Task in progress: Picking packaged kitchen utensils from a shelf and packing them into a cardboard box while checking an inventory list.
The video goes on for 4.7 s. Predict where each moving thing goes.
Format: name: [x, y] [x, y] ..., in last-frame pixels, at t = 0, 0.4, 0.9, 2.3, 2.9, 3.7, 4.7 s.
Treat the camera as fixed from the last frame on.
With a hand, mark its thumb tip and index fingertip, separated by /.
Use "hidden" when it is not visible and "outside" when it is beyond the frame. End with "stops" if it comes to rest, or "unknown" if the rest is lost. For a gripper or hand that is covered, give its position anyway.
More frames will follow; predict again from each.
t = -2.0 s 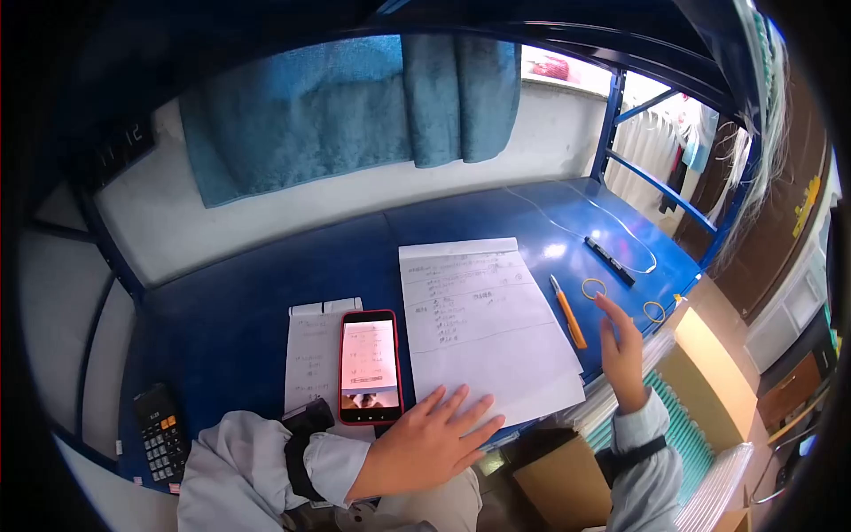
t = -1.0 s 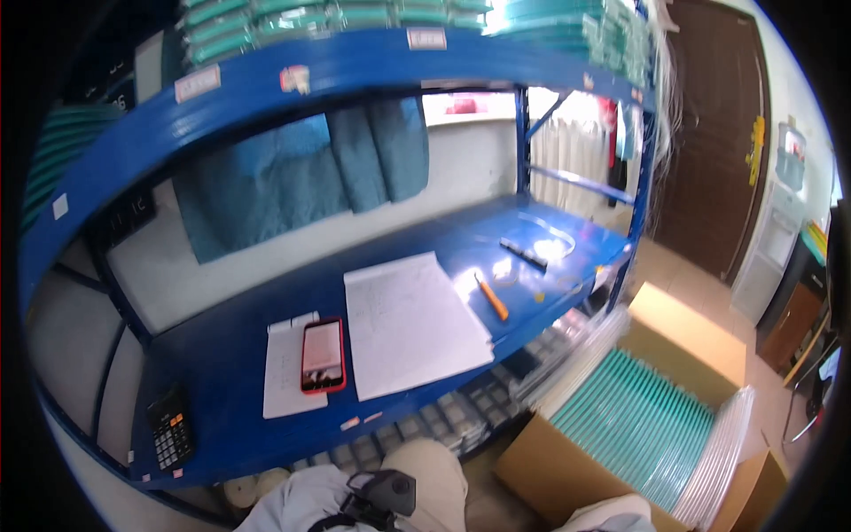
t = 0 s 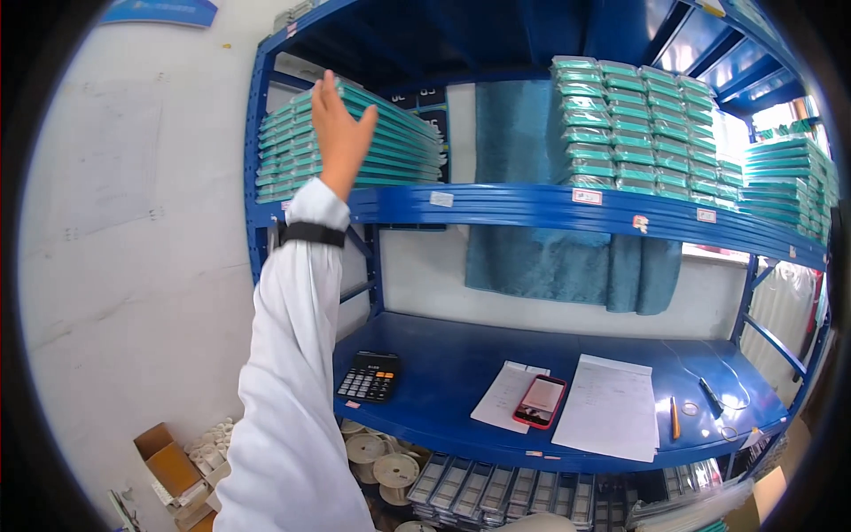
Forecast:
bunch of long teal packages: [382, 116] [382, 116] [381, 114] [410, 139] [429, 276] [569, 403] outside
left hand: [375, 107]/[328, 73] [359, 139]/[308, 112] [357, 138]/[310, 112] [368, 170]/[378, 118] [400, 390]/[393, 397] [408, 440]/[436, 413] outside/[662, 518]
right hand: outside outside outside outside [529, 475]/[584, 389] outside/[469, 511] outside

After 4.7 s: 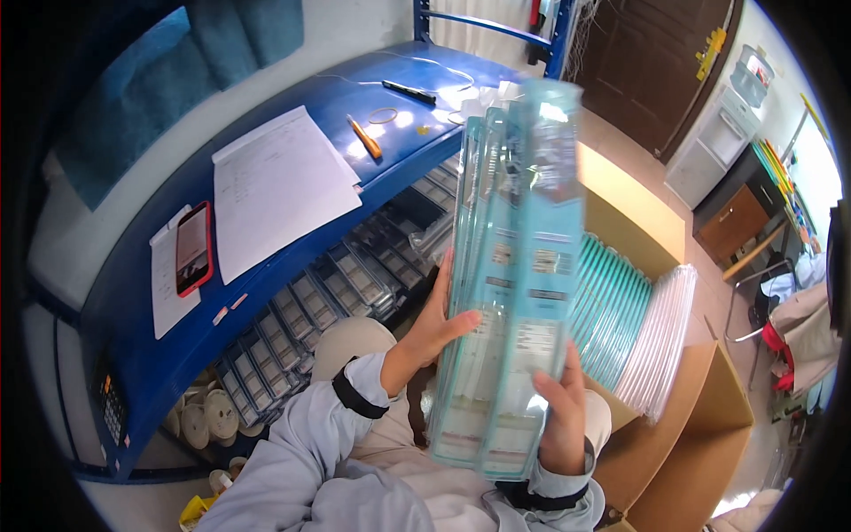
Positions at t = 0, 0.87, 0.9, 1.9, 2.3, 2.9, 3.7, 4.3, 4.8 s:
bunch of long teal packages: [516, 282] [506, 289] [503, 290] [533, 313] [527, 315] [548, 258] [516, 260] [525, 247] hidden
left hand: [478, 316]/[452, 251] [477, 302]/[466, 264] [478, 303]/[465, 266] [457, 286]/[474, 273] [503, 303]/[509, 302] [462, 283]/[446, 245] unknown
right hand: [539, 378]/[548, 330] [491, 346]/[503, 322] [486, 347]/[500, 322] [560, 353]/[534, 336] [534, 326]/[519, 320] [531, 245]/[566, 239] [492, 271]/[530, 261] [501, 256]/[514, 236] [498, 272]/[508, 254]

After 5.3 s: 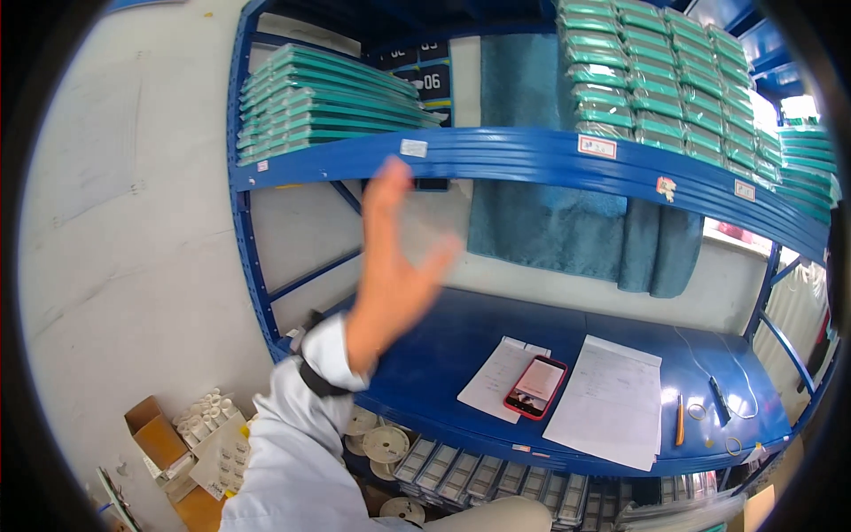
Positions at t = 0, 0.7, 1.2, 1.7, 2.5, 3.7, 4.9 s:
bunch of long teal packages: [352, 113] [352, 112] [384, 94] [383, 73] [487, 235] [645, 531] outside
left hand: [450, 240]/[397, 165] [321, 140]/[277, 99] [365, 143]/[343, 42] [372, 129]/[352, 22] [478, 421]/[447, 214] outside outside
right hand: outside outside outside outside outside/[631, 523] outside outside

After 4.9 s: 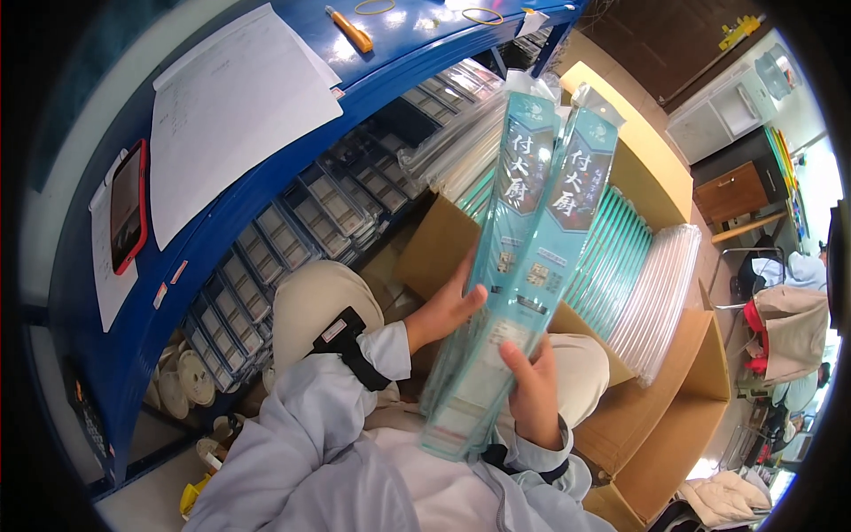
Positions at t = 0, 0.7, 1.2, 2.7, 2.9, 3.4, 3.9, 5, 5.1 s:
bunch of long teal packages: [521, 266] [528, 288] [535, 283] [585, 219] [570, 218] [573, 217] [544, 207] hidden hidden
left hand: [491, 294]/[482, 241] [478, 263]/[472, 234] [484, 270]/[474, 233] [502, 245]/[513, 235] [506, 253]/[515, 245] [505, 221]/[520, 212] [514, 235]/[525, 206] [428, 271]/[437, 162] unknown
right hand: [501, 346]/[512, 310] [548, 362]/[548, 325] [540, 359]/[524, 325] [587, 212]/[601, 219] [565, 213]/[590, 218] [566, 208]/[598, 213] [525, 232]/[559, 224] [494, 245]/[517, 218] [471, 256]/[491, 233]

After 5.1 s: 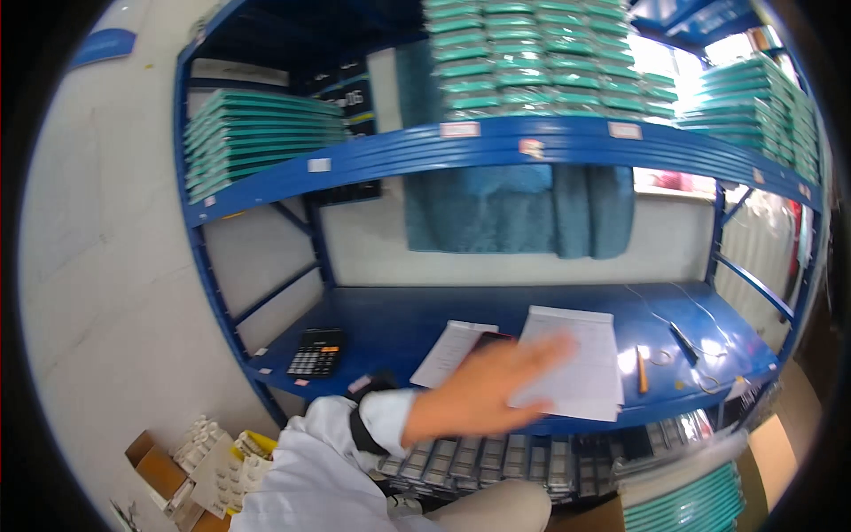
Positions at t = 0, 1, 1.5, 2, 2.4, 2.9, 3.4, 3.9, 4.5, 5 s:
bunch of long teal packages: [263, 113] [263, 113] [274, 105] [272, 107] [280, 94] [291, 118] [264, 207] [394, 267] [485, 310] [627, 401]
left hand: [543, 406]/[566, 345] [249, 135]/[214, 124] [251, 131]/[217, 96] [248, 126]/[245, 69] [264, 107]/[265, 54] [280, 144]/[267, 80] [283, 286]/[163, 265] [381, 468]/[369, 509] [374, 443]/[437, 455] [479, 517]/[506, 392]
right hand: outside outside outside outside outside outside [544, 528]/[582, 473] [298, 491]/[432, 360] [372, 500]/[402, 443] outside/[489, 518]

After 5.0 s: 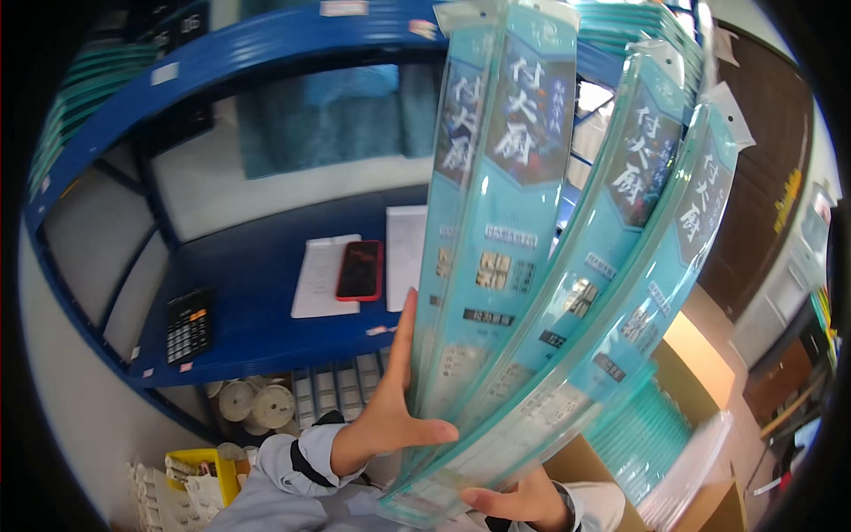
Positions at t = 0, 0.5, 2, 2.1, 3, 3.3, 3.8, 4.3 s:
bunch of long teal packages: [545, 273] [608, 391] [598, 414] [598, 414] [605, 405] [598, 422] [666, 419] [639, 424]
left hand: [464, 436]/[410, 295] [566, 433]/[566, 392] [545, 400]/[550, 395] [543, 399]/[551, 395] [554, 409]/[563, 393] [567, 431]/[568, 413] [543, 428]/[554, 405] [539, 427]/[545, 411]
right hand: [459, 494]/[455, 433] [590, 457]/[602, 430] [604, 478]/[598, 456] [603, 477]/[597, 456] [584, 471]/[579, 453] [584, 463]/[568, 452] [662, 413]/[673, 421] [622, 424]/[655, 429]

